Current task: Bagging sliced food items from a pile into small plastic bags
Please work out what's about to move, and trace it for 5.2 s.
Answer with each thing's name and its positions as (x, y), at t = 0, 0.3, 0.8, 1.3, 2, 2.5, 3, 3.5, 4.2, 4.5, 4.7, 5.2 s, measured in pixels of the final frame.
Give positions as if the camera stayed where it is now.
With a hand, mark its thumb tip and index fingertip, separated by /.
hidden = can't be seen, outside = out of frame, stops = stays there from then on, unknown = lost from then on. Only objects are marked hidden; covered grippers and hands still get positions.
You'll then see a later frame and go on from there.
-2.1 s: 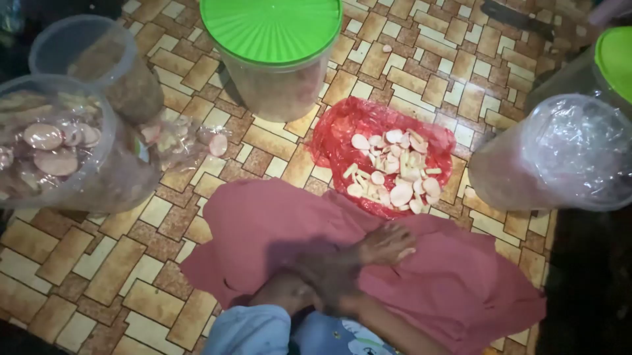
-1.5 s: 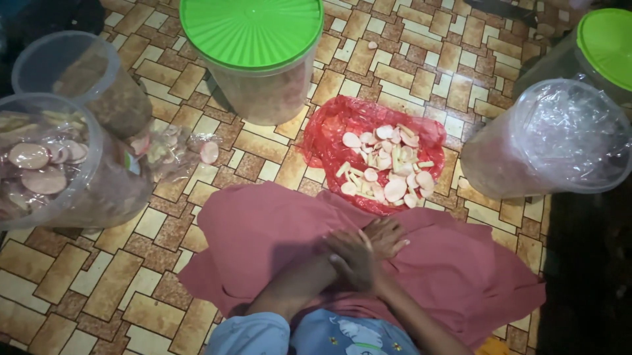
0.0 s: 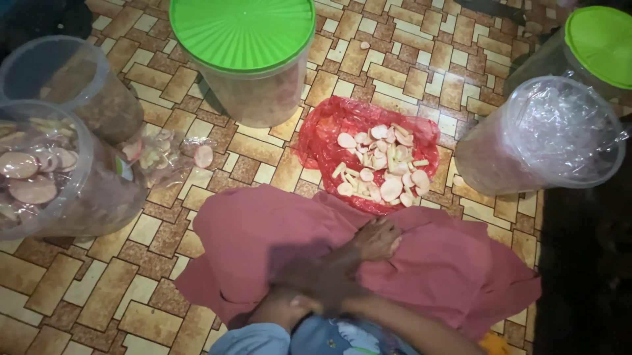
bunch of small clear plastic bags: hidden hidden hidden hidden hidden (576, 131) (604, 137) (563, 133) (310, 156) (297, 157) stops
left hand: (400, 239)/(396, 235) (400, 238)/(397, 234) (400, 239)/(395, 236) (400, 238)/(400, 232) (399, 237)/(397, 237) (398, 238)/(397, 237) (397, 239)/(395, 237) (408, 233)/(401, 223) (287, 165)/(278, 148) (280, 166)/(274, 158) (288, 163)/(280, 154) (295, 167)/(278, 149)
right hand: (296, 304)/(276, 277) (332, 283)/(317, 257) (277, 339)/(241, 310) (335, 261)/(329, 242) (563, 139)/(602, 136) (559, 149)/(564, 132) (600, 148)/(609, 137) (560, 147)/(576, 135) (335, 201)/(342, 175) (346, 222)/(345, 211) (351, 214)/(350, 207) (352, 216)/(351, 209)

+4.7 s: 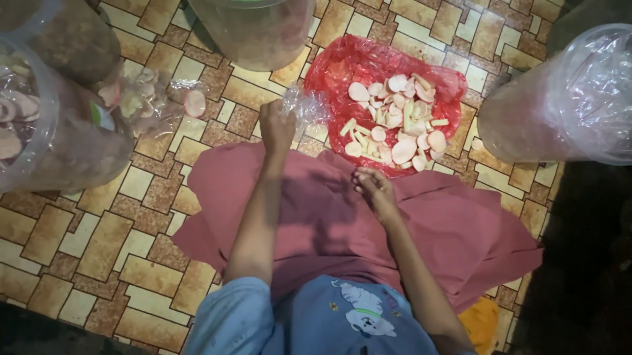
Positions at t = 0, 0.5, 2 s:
left hand: (293, 114)/(285, 104) (301, 119)/(282, 98) (297, 124)/(293, 120)

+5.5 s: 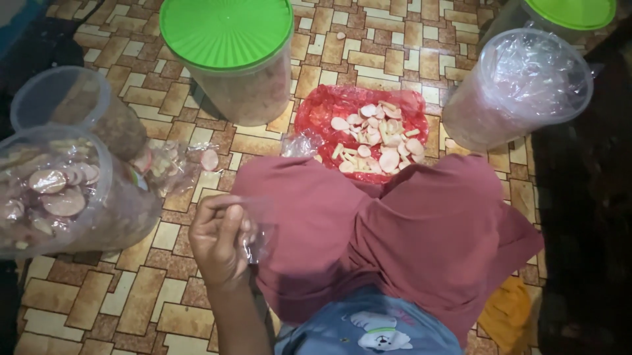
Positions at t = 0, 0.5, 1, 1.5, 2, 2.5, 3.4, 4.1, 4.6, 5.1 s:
single small clear plastic bag: (255, 230) (266, 202) (322, 125) (352, 117) (361, 144) (363, 149) (364, 140) stops
left hand: (237, 207)/(237, 198) (251, 178)/(251, 170) (308, 108)/(308, 104) (344, 110)/(343, 105) (360, 132)/(362, 127) (358, 138)/(356, 137) (352, 128)/(338, 125) (349, 142)/(342, 131) (347, 128)/(340, 124) (346, 136)/(341, 130)

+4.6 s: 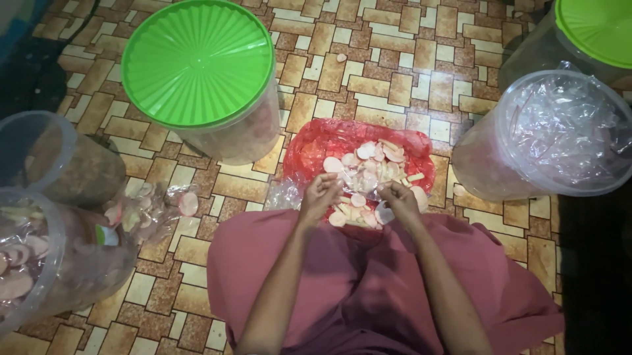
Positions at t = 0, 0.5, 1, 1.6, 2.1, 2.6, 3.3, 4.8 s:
single small clear plastic bag: (359, 187) (360, 190) (358, 187) (359, 208) (360, 209) (360, 207) (359, 207) (361, 199)
left hand: (341, 184)/(334, 174) (340, 190)/(335, 181) (337, 184)/(335, 177) (358, 200)/(358, 192) (359, 204)/(362, 195) (353, 199)/(356, 195) (352, 201)/(347, 204) (354, 198)/(351, 182)
right hand: (379, 189)/(379, 188) (379, 192)/(379, 191) (378, 194)/(377, 191) (359, 206)/(362, 202) (359, 209)/(363, 204) (362, 202)/(363, 199) (364, 203)/(354, 204) (361, 203)/(360, 192)

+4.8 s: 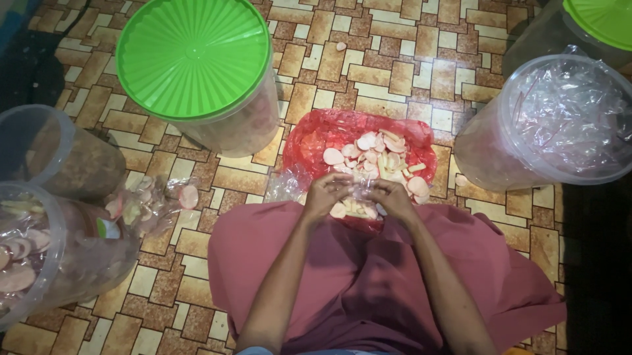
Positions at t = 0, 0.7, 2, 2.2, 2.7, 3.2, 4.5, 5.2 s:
single small clear plastic bag: (361, 191) (360, 196) (328, 166) (331, 166) (331, 167) (342, 177) (358, 185) (358, 194)
left hand: (354, 190)/(351, 174) (355, 191)/(354, 181) (319, 169)/(317, 167) (320, 170)/(317, 167) (323, 170)/(320, 167) (334, 177)/(331, 172) (345, 188)/(344, 182) (354, 191)/(350, 182)
right hand: (361, 195)/(360, 184) (365, 193)/(361, 188) (337, 219)/(333, 210) (352, 211)/(354, 204) (390, 204)/(389, 193) (374, 202)/(373, 193) (376, 184)/(380, 174) (368, 189)/(370, 178)

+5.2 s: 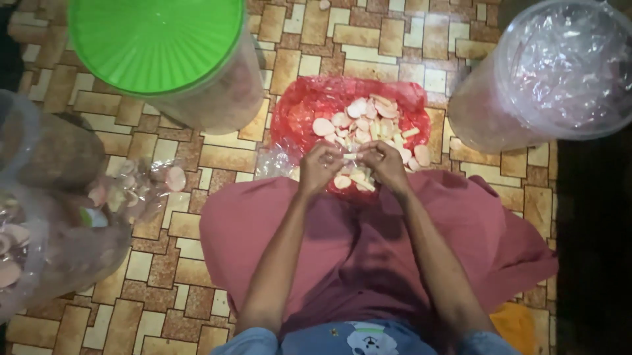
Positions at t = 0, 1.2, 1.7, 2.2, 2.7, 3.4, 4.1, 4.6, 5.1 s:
single small clear plastic bag: (350, 164) (353, 165) (353, 166) (354, 163) (352, 163) (353, 158) (341, 149) stops
short pale yellow food stick: (351, 156) (349, 161) (351, 165) (353, 167) (349, 170) (350, 161) (340, 154) stops
long pale yellow food stick: hidden hidden hidden hidden hidden hidden (356, 158) (363, 144) (359, 147)
left hand: (345, 160)/(341, 152) (351, 168)/(349, 159) (351, 168)/(350, 160) (348, 165)/(350, 157) (343, 157)/(343, 146) (344, 160)/(343, 145) (332, 150)/(329, 142) stops
right hand: (359, 158)/(361, 146) (356, 161)/(361, 143) (357, 159)/(362, 143) (360, 156)/(363, 141) (354, 161)/(362, 136) (361, 155)/(370, 132) (362, 173)/(359, 171) (368, 153)/(369, 143) (365, 154)/(364, 146)

